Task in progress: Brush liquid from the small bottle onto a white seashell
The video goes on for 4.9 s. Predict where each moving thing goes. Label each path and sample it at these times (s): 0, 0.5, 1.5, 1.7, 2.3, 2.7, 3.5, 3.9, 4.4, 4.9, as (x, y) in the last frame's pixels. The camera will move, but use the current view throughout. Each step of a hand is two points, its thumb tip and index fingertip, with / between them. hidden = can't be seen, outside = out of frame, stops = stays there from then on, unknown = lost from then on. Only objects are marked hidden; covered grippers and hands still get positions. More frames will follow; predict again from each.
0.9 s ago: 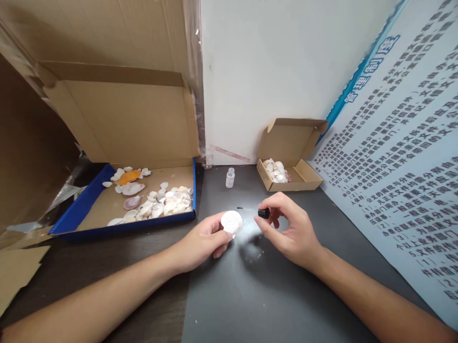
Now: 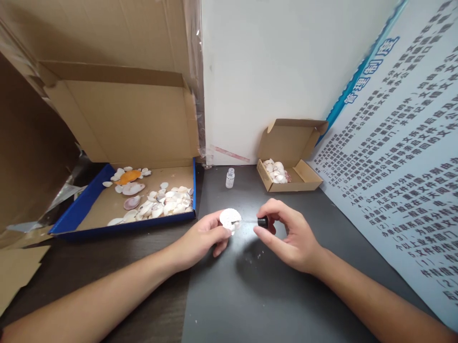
black bottle cap with brush: (258, 222) (259, 211) (259, 207) (256, 218) (258, 218) (255, 216) (259, 217) (255, 222) (258, 216) (257, 215)
left hand: (234, 233)/(235, 230) (236, 225)/(235, 220) (234, 228)/(229, 223) (233, 228)/(230, 222) (234, 233)/(232, 232) (240, 230)/(231, 234) (239, 230)/(231, 238) stops
right hand: (258, 224)/(261, 218) (260, 221)/(255, 217) (261, 218)/(257, 209) (260, 222)/(255, 212) stops

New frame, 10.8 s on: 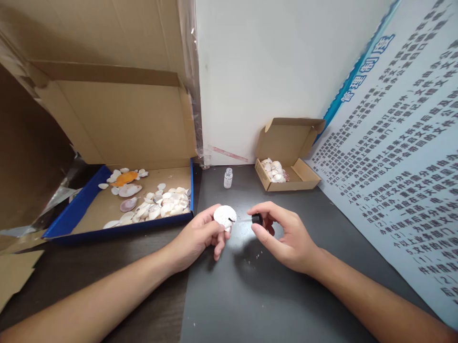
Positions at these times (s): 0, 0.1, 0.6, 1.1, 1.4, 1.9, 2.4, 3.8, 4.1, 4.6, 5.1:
white seashell: (225, 216) (225, 215) (227, 214) (226, 210) (223, 210) (224, 211) (226, 215) (230, 226) (229, 220) (230, 224) (231, 226)
black bottle cap with brush: (253, 219) (253, 219) (255, 217) (257, 213) (255, 211) (250, 221) (256, 209) (254, 224) (255, 221) (257, 213) (254, 217)
left hand: (231, 228)/(228, 225) (230, 227)/(228, 225) (234, 222)/(229, 224) (234, 216)/(227, 221) (236, 221)/(227, 221) (233, 223)/(225, 225) (233, 228)/(230, 225) (234, 238)/(229, 243) (232, 234)/(230, 236) (231, 235)/(230, 239) (230, 234)/(228, 239)
right hand: (255, 227)/(250, 217) (255, 227)/(250, 218) (255, 224)/(253, 217) (256, 224)/(255, 218) (256, 222)/(252, 216) (256, 226)/(249, 217) (259, 220)/(252, 211) (257, 225)/(252, 216) (256, 223)/(253, 214) (256, 225)/(260, 215) (259, 225)/(257, 215)

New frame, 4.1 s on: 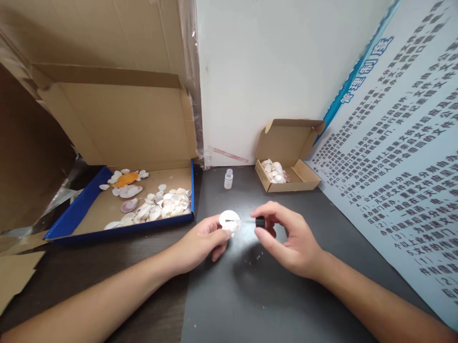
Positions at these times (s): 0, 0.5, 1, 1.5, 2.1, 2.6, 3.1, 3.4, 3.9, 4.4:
black bottle cap with brush: (255, 222) (257, 214) (255, 218) (256, 221) (255, 222) (254, 221) (255, 219) (255, 219) (258, 213) (254, 219)

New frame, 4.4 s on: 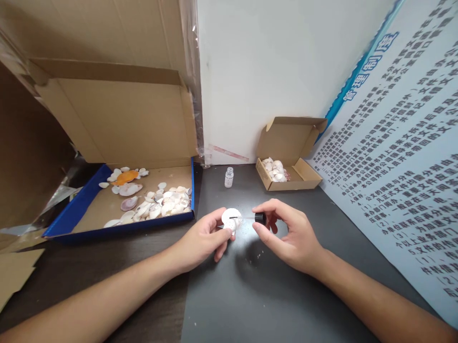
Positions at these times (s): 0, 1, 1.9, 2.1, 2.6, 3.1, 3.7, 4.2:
black bottle cap with brush: (255, 218) (260, 209) (263, 209) (258, 216) (262, 216) (259, 217) (260, 213) (258, 221)
right hand: (258, 225)/(256, 216) (260, 219)/(260, 210) (265, 219)/(268, 211) (262, 221)/(265, 214) (262, 223)/(265, 215) (261, 227)/(264, 218) (260, 223)/(264, 214) (259, 230)/(263, 221)

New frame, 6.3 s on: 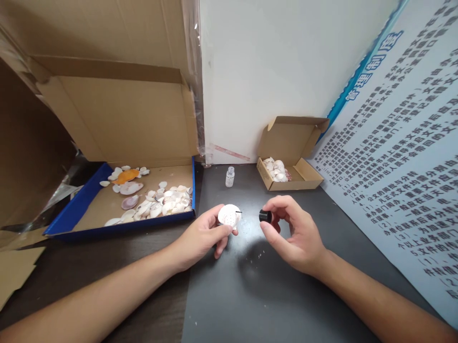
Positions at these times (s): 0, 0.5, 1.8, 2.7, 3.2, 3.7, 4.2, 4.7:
black bottle cap with brush: (261, 215) (263, 209) (263, 215) (261, 213) (259, 220) (261, 225) (260, 219) (256, 213)
right hand: (263, 224)/(265, 214) (264, 220)/(267, 211) (262, 224)/(265, 215) (263, 224)/(265, 215) (262, 225)/(263, 219) (261, 228)/(257, 223) (261, 228)/(257, 223) (260, 224)/(255, 217)

